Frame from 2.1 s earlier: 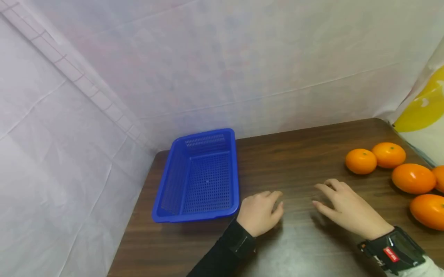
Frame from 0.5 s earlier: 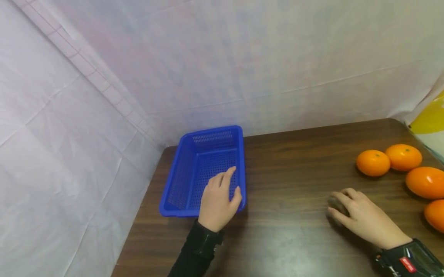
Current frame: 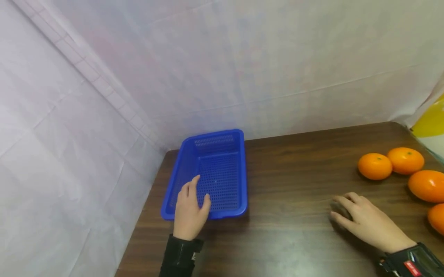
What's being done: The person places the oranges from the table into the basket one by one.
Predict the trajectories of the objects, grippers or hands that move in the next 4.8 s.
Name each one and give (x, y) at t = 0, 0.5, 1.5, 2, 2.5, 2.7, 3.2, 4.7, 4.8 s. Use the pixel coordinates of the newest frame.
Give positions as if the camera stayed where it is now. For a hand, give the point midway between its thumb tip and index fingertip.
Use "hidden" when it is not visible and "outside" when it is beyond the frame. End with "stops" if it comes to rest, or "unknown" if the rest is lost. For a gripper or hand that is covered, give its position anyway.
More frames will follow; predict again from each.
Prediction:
left hand: (202, 185) (188, 190) (171, 198) stops
right hand: (327, 206) (327, 209) (340, 201) (349, 194) (351, 186) (357, 179) (370, 166) (358, 155) (357, 155)

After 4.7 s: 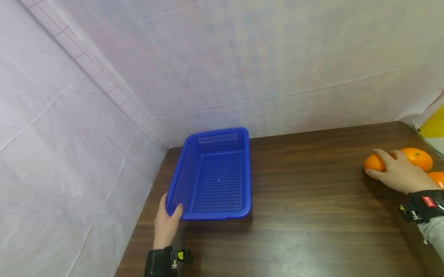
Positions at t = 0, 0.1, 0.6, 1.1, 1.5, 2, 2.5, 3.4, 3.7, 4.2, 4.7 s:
small orange: (379, 165) (378, 165) (378, 165) (378, 165) (376, 165) (373, 165) (366, 165) (334, 165) (326, 165) (317, 166) (307, 169)
right hand: (367, 157) (367, 157) (366, 158) (366, 160) (365, 161) (362, 161) (355, 160) (320, 161) (312, 162) (304, 164) (296, 167)

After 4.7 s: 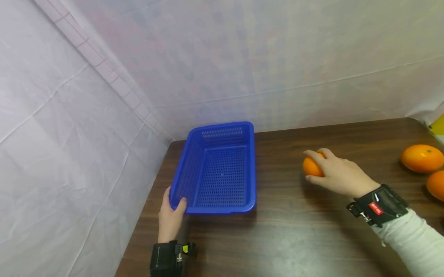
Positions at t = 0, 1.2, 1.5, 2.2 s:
small orange: (314, 165) (294, 167) (290, 167) (268, 169)
right hand: (302, 164) (283, 166) (280, 167) (259, 171)

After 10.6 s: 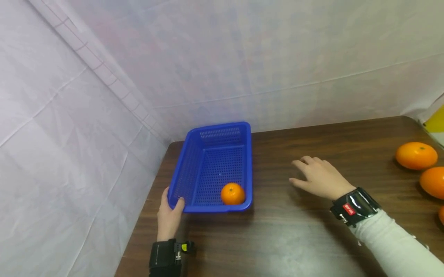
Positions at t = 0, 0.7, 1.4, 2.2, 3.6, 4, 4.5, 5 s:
right hand: (289, 171) (307, 173) (328, 175) (345, 174) (408, 161) (421, 162) (420, 167) (417, 171)

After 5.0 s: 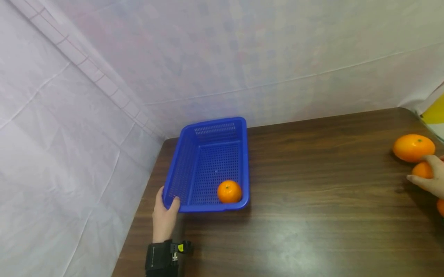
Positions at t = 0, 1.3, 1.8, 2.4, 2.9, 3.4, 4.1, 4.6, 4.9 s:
small orange: (427, 172) hidden hidden (410, 166) (393, 164) (372, 159) (351, 158) (335, 159) (327, 159)

